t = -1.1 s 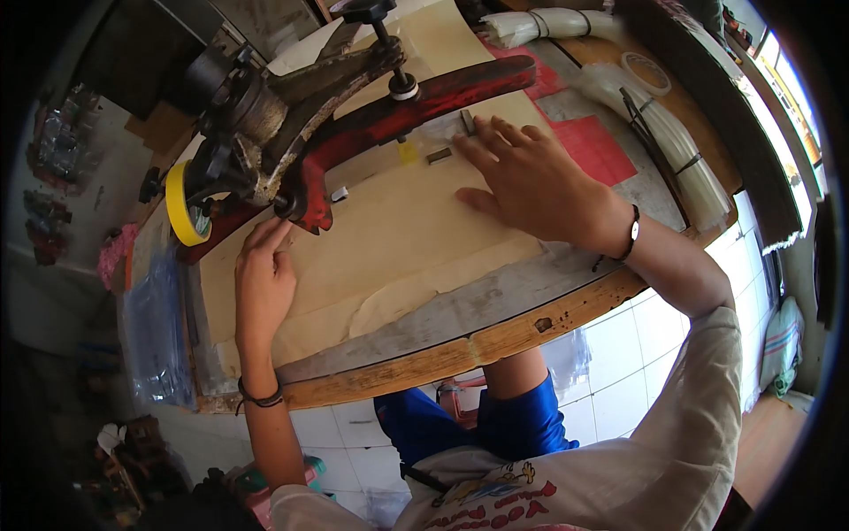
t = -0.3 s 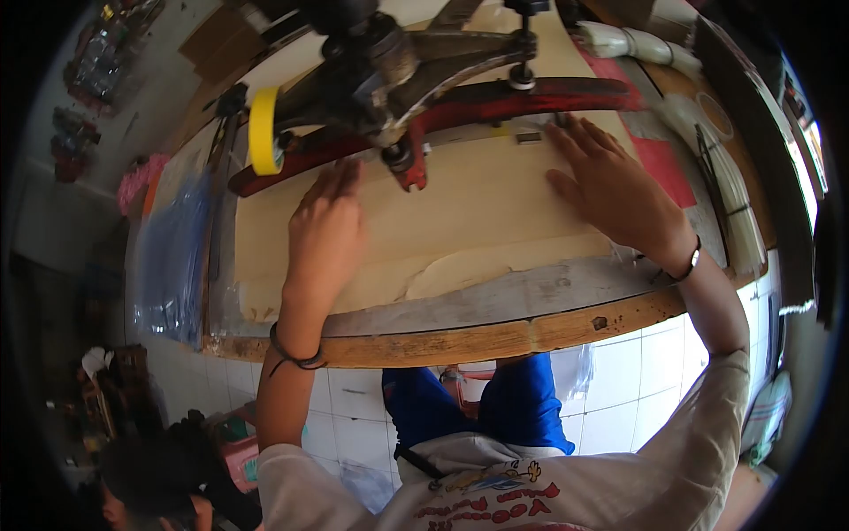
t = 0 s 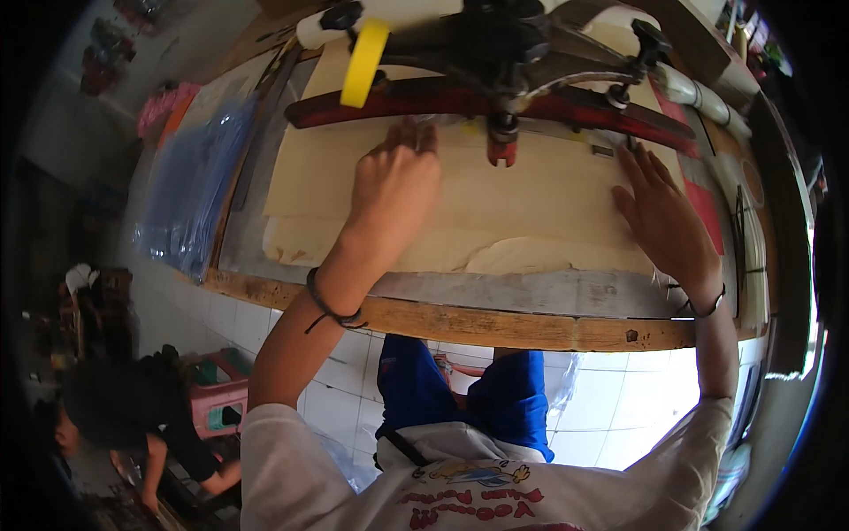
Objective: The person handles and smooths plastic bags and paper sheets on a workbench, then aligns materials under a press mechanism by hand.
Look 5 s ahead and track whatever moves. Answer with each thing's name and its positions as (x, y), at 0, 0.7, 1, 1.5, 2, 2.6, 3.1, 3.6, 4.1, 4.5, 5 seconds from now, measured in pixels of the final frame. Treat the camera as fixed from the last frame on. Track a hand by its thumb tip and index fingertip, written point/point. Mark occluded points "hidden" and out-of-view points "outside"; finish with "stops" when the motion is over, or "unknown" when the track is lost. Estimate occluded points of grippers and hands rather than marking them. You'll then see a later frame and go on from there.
clear plastic strip: hidden hidden hidden hidden hidden hidden hidden (592, 375) (516, 258) (524, 219) (517, 219)
left hand: (418, 162)/(423, 127) (394, 252)/(384, 201) (402, 289)/(369, 224) (395, 322)/(381, 234) (383, 311)/(392, 237) (385, 314)/(390, 242) (385, 313)/(389, 247) (406, 361)/(404, 268) (450, 231)/(445, 243) (445, 207)/(453, 224) (440, 209)/(456, 203)
right hand: (621, 193)/(628, 151) (654, 287)/(662, 245) (664, 303)/(670, 277) (661, 310)/(666, 280) (668, 318)/(671, 297) (759, 252)/(761, 251) (789, 232)/(793, 223) (550, 331)/(548, 317) (589, 259)/(578, 259) (597, 235)/(586, 233) (597, 219)/(581, 205)

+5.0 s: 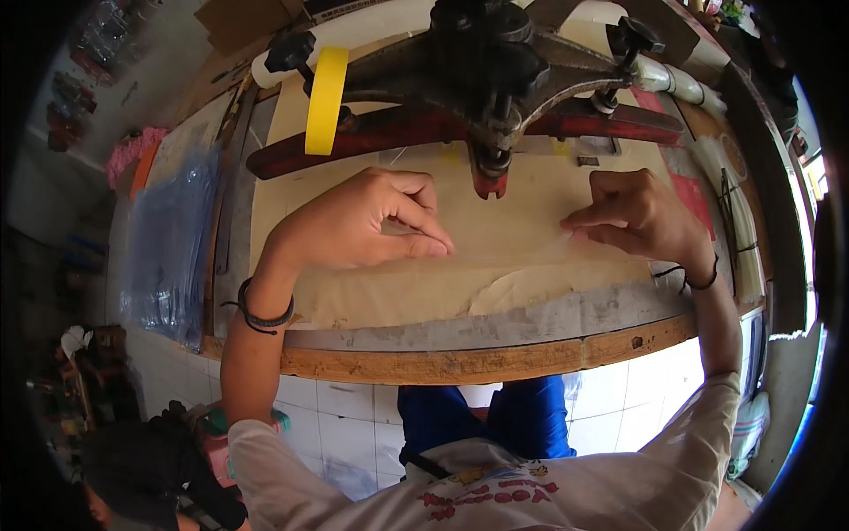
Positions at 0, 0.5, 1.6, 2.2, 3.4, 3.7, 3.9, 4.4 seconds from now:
clear plastic strip: (512, 252) (512, 221) (512, 237) (508, 206) stops
left hand: (432, 257)/(447, 247) (430, 224)/(447, 213) (425, 224)/(434, 215) (433, 191)/(441, 184) stops
right hand: (591, 236)/(574, 225) (587, 206)/(583, 199) (584, 205)/(577, 198) (577, 202)/(568, 190) stops

